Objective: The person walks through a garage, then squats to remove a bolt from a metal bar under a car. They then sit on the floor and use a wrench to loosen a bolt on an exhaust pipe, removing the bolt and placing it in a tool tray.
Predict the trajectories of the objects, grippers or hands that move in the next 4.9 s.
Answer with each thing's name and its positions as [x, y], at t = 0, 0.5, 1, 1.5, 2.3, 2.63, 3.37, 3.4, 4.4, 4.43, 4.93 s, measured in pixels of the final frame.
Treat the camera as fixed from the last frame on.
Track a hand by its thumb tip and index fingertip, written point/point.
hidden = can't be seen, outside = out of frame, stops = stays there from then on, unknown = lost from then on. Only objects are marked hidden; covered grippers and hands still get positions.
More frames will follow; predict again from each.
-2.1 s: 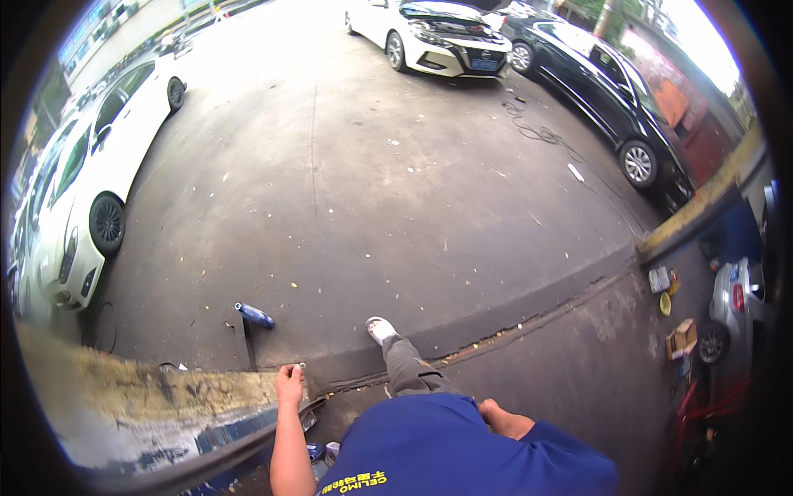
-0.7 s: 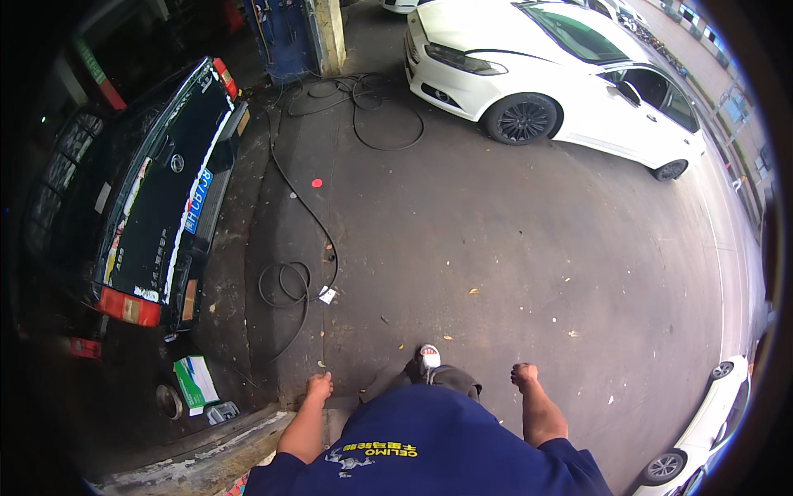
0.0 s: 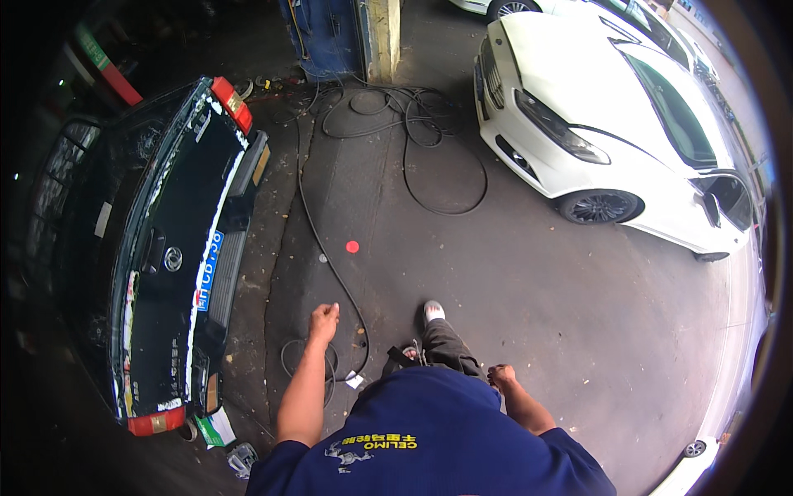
left hand: [336, 308]/[337, 316] [320, 294]/[324, 305] [291, 124]/[289, 136] [264, 112]/[265, 122] [212, 105]/[211, 111] [210, 88]/[211, 92] [210, 63]/[210, 68] [207, 59]/[208, 64] [194, 67]/[198, 66] [194, 66]/[198, 67] [158, 78]/[161, 79]
right hand: [486, 371]/[485, 373] [460, 209]/[460, 213] [407, 132]/[407, 135] [360, 83]/[359, 84] [295, 79]/[297, 81] [278, 59]/[277, 60] [272, 35]/[272, 35] [273, 35]/[272, 34] [205, 39]/[205, 38] [202, 40]/[203, 39] [192, 47]/[192, 45]

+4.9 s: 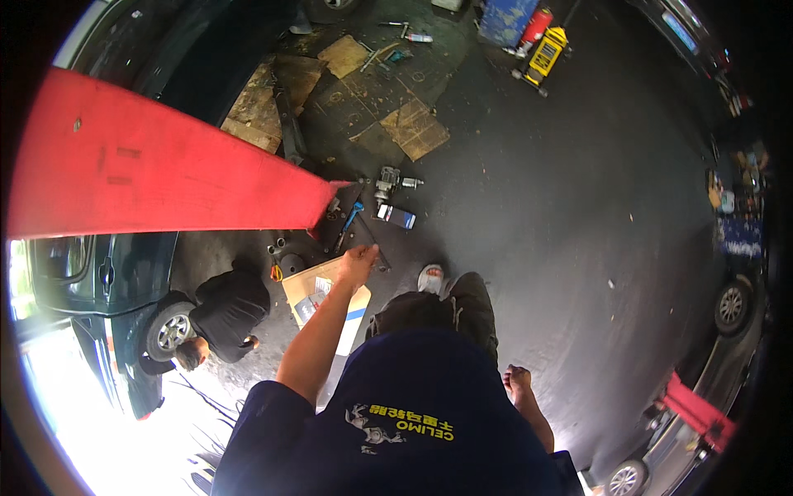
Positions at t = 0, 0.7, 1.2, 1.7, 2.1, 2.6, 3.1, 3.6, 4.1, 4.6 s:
left hand: [374, 253]/[374, 262] [392, 224]/[399, 234] [349, 124]/[353, 136] [328, 110]/[338, 113] [345, 95]/[356, 95] [319, 102]/[332, 104] [344, 84]/[349, 91] [344, 82]/[349, 87] [333, 54]/[339, 58] [309, 75]/[312, 78]
right hand: [509, 363]/[511, 370] [545, 90]/[546, 90] [489, 54]/[488, 56] [378, 7]/[383, 7] [315, 9]/[319, 9] [345, 15]/[348, 13] [354, 24]/[353, 26] [346, 20]/[349, 21] outside [309, 56]/[310, 57]

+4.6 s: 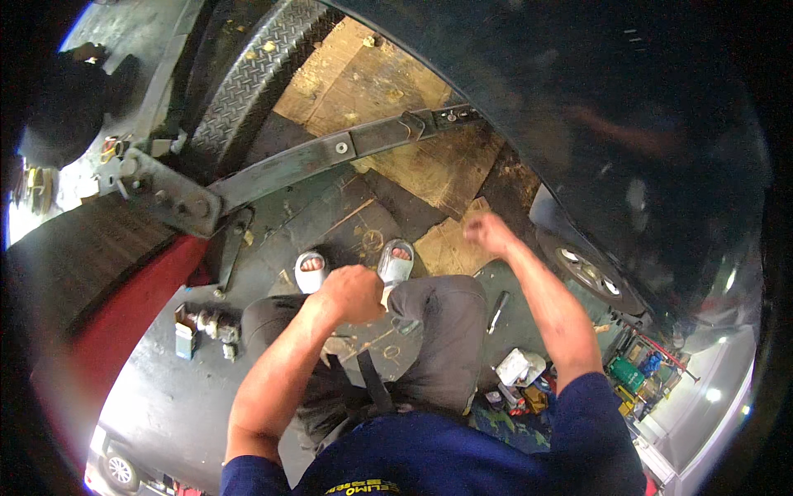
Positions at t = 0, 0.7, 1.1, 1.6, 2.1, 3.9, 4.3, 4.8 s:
short dark bolt: hidden [476, 112] [476, 112] [484, 108] [489, 110] [471, 112] [474, 111] [477, 131]
left hand: [374, 308]/[369, 303] [396, 249]/[395, 245] [386, 253]/[384, 248] [377, 259]/[372, 260] [377, 256]/[372, 256] [378, 255]/[372, 254] [370, 255]/[365, 255] [324, 234]/[315, 237]
right hand: [466, 238]/[466, 235] [451, 145]/[455, 144] [480, 131]/[484, 132] [489, 115]/[490, 97] [491, 113]/[490, 102] [475, 113]/[477, 105] [475, 110]/[478, 106] [473, 127]/[478, 126]

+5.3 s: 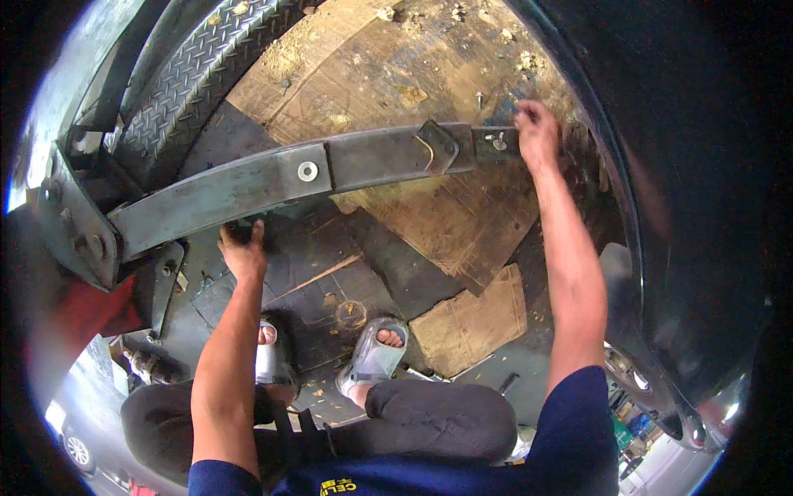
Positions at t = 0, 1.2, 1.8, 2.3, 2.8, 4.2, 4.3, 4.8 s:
short dark bolt: [525, 114] hidden [526, 123] [517, 146] [528, 132] [453, 234] [443, 246] [389, 263]
left hand: [256, 225]/[231, 222] [294, 287]/[294, 289] [346, 291]/[347, 295] [345, 289]/[346, 294] [343, 289]/[345, 292] [341, 248]/[366, 244] [343, 241]/[373, 242] [355, 239]/[388, 251]
right hand: [516, 115]/[518, 108] [480, 100]/[490, 93] [526, 119]/[525, 117] [516, 150]/[516, 140] [525, 135]/[526, 125] [458, 223]/[448, 215] [426, 253]/[420, 241] [377, 277]/[378, 250]

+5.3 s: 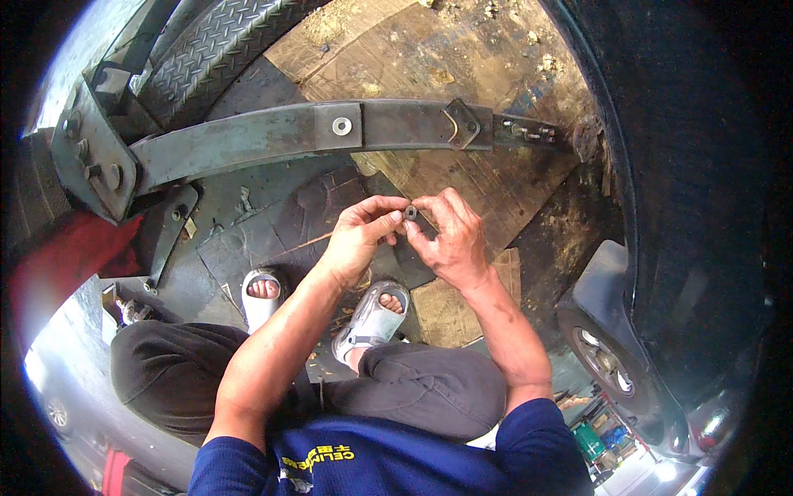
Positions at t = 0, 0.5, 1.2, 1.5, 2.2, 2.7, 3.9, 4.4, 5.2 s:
short dark bolt: [420, 218] [420, 222] [415, 221] [416, 221] [412, 222] [418, 223] [473, 275] [475, 305] [473, 232]
left hand: [397, 215]/[405, 204] [398, 218]/[406, 209] [392, 213]/[405, 211] [392, 214]/[402, 215] [391, 216]/[405, 212] [401, 214]/[404, 223] [348, 262]/[342, 251] [326, 267]/[322, 227] [301, 370]/[299, 351]
right hand: [413, 225]/[421, 205] [406, 229]/[418, 210] [406, 226]/[413, 210] [407, 228]/[414, 211] [405, 228]/[410, 210] [408, 227]/[415, 216] [464, 264]/[467, 267] [471, 298]/[475, 303] [469, 228]/[477, 233]

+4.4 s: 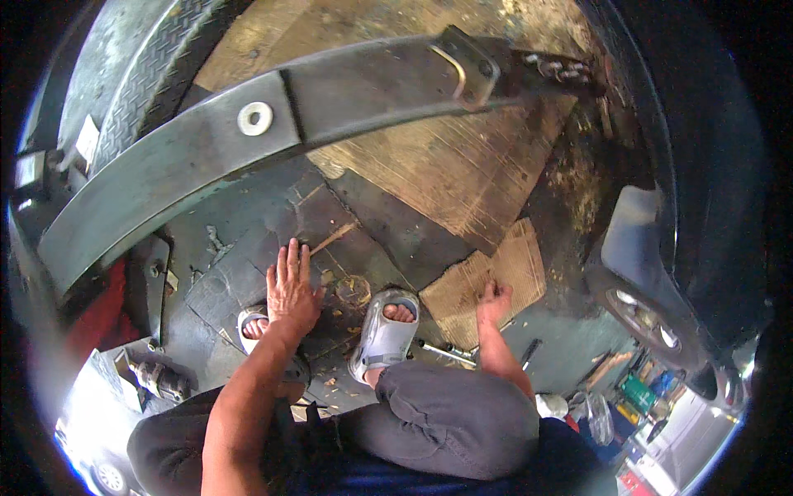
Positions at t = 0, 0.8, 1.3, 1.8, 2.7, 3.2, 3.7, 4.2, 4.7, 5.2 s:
short dark bolt: [496, 289] [475, 212] hidden hidden hidden hidden hidden hidden hidden hidden
left hand: [319, 290]/[302, 247] [290, 429]/[281, 409] [305, 387]/[290, 369] unknown
right hand: [490, 283]/[495, 287] [469, 208]/[479, 211] [490, 277]/[503, 270] unknown

